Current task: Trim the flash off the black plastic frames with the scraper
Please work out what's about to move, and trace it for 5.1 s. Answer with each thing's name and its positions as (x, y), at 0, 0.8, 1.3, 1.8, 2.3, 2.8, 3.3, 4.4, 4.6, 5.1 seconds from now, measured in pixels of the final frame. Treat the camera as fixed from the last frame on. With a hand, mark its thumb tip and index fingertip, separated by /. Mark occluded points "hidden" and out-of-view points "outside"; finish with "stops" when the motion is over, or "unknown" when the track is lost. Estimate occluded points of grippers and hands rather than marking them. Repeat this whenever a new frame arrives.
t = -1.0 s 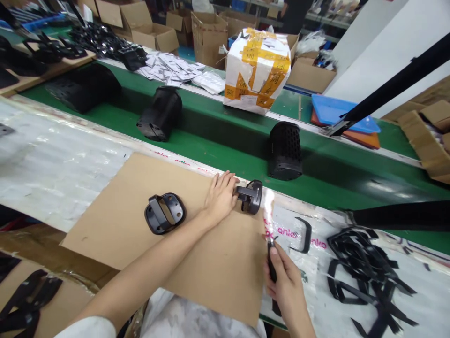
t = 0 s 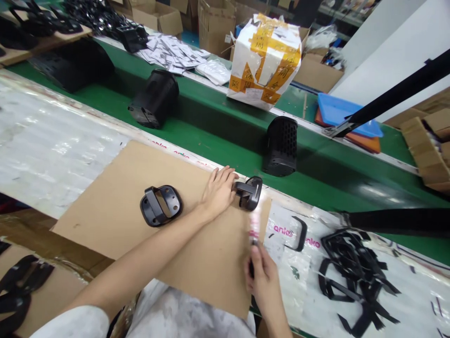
black plastic frame with handle: (249, 192) (252, 185) (248, 196) (241, 212) (251, 214) (250, 213) (256, 206) (250, 205) (248, 212) (248, 213)
hammer with white wrapped head: (254, 242) (268, 233) (274, 239) (285, 249) (297, 261) stops
left hand: (231, 188)/(239, 179) (243, 178)/(248, 178) unknown
right hand: (259, 246)/(250, 253) (268, 237)/(257, 237) (275, 242)/(271, 230) (259, 199)/(250, 190) (254, 204)/(252, 192) (255, 202)/(257, 194) (267, 196)/(269, 194) (267, 200)/(261, 192) (262, 200)/(254, 194) (260, 199)/(258, 194)

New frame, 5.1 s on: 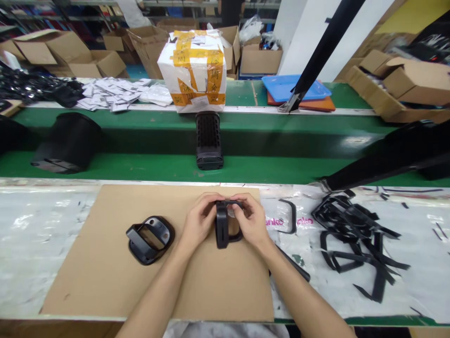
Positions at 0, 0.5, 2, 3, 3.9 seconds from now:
black plastic frame with handle: (225, 223) (226, 222) (208, 213) (226, 187) (231, 223)
left hand: (219, 204)/(223, 200) (218, 208)/(226, 200) (205, 197)/(204, 191) (220, 207)/(221, 191) (228, 210)/(221, 206)
right hand: (233, 204)/(230, 199) (230, 204)/(225, 196) (230, 211)/(236, 224) (228, 202)/(227, 204) (228, 203)/(226, 204)

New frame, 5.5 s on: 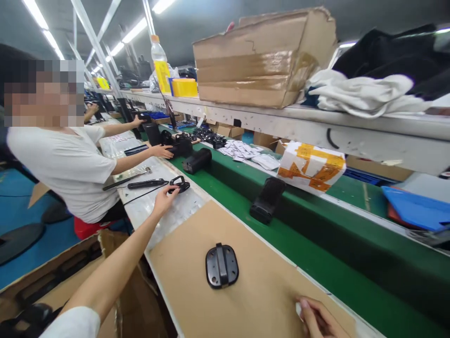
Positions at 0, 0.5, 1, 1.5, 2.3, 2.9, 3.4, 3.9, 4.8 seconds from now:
black plastic frame with handle: (179, 186) (189, 189) (189, 189) (189, 189) hidden hidden hidden hidden hidden
black plastic frame with handle: (221, 266) (221, 266) (220, 269) (293, 266) (296, 271) (296, 275) (297, 278) stops
black U-shaped plastic strip: outside outside outside (368, 318) (288, 248) (287, 253) (289, 253) (285, 261) (288, 273)

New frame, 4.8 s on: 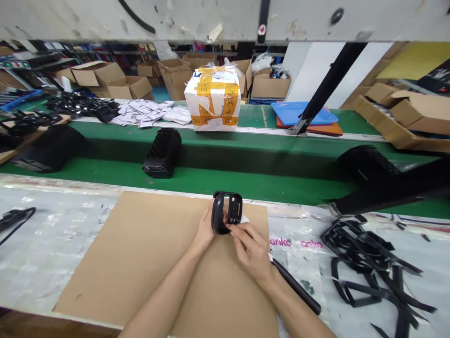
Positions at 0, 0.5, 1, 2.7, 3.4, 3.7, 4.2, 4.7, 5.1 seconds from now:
black plastic frame with handle: (226, 212) (220, 207) (225, 209) (243, 231) (254, 224) (260, 222) stops
black U-shaped plastic strip: (217, 212) (211, 206) (219, 210) (227, 227) (237, 220) (244, 215) (245, 214) (241, 213) (242, 210)
left hand: (218, 200)/(223, 214) (217, 202)/(218, 207) (215, 197)/(222, 211) (228, 207)/(230, 221) (235, 211)/(240, 222) (240, 219)/(246, 232) (243, 220)/(245, 231) (250, 229)/(247, 226) (251, 230)/(246, 226)
right hand: (236, 232)/(225, 224) (243, 233)/(233, 226) (234, 231)/(223, 225) (253, 244)/(247, 201) (271, 227)/(258, 199) (276, 224)/(266, 197) (275, 222)/(264, 197) (262, 233)/(271, 201) (258, 226)/(271, 199)

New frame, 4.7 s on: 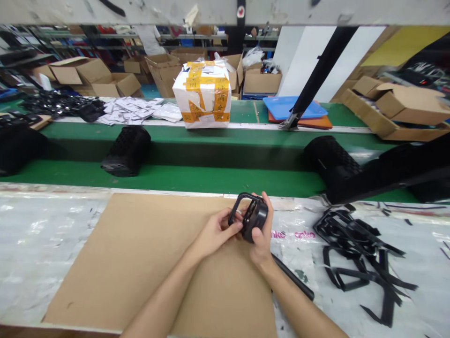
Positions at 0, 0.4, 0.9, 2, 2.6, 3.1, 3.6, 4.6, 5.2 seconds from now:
black plastic frame with handle: (250, 217) (251, 214) (253, 214) (254, 214) (254, 215) (244, 222) (231, 227) (248, 219) (251, 215)
black U-shaped plastic strip: (234, 208) (236, 206) (238, 206) (239, 207) (238, 207) (228, 218) (216, 226) (232, 213) (236, 211)
left hand: (244, 224)/(241, 221) (245, 225)/(240, 221) (248, 224)/(245, 219) (235, 217)/(236, 222) (234, 214)/(236, 225) (228, 209)/(231, 223) (220, 204)/(220, 220) (230, 207)/(231, 226) (233, 217)/(236, 226)

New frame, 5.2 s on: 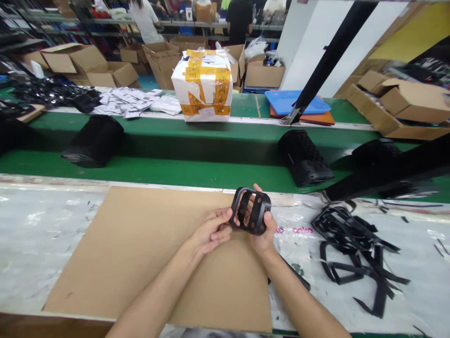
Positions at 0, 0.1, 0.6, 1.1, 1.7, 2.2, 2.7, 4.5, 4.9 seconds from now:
black plastic frame with handle: (250, 210) (250, 212) (238, 215) (220, 204) (225, 210) (228, 208) (228, 209) (214, 226) (222, 236)
hammer with white wrapped head: (285, 263) (285, 263) (285, 263) (265, 245) (246, 259) (258, 256) (252, 256) (233, 228) (231, 228)
black U-shaped plastic strip: (236, 207) (235, 208) (223, 209) hidden hidden hidden hidden hidden hidden
left hand: (232, 212)/(235, 221) (232, 212)/(234, 221) (234, 221)/(226, 230) (203, 197)/(208, 196) (209, 208)/(213, 193) (209, 209)/(213, 193) (209, 209)/(213, 194) (203, 202)/(209, 219) (220, 214)/(220, 218)
right hand: (266, 211)/(257, 186) (266, 211)/(256, 186) (236, 235)/(247, 194) (251, 234)/(248, 226) (241, 243)/(240, 250) (250, 244)/(249, 240) (246, 245)/(245, 240) (228, 218)/(231, 222) (227, 217)/(229, 226)

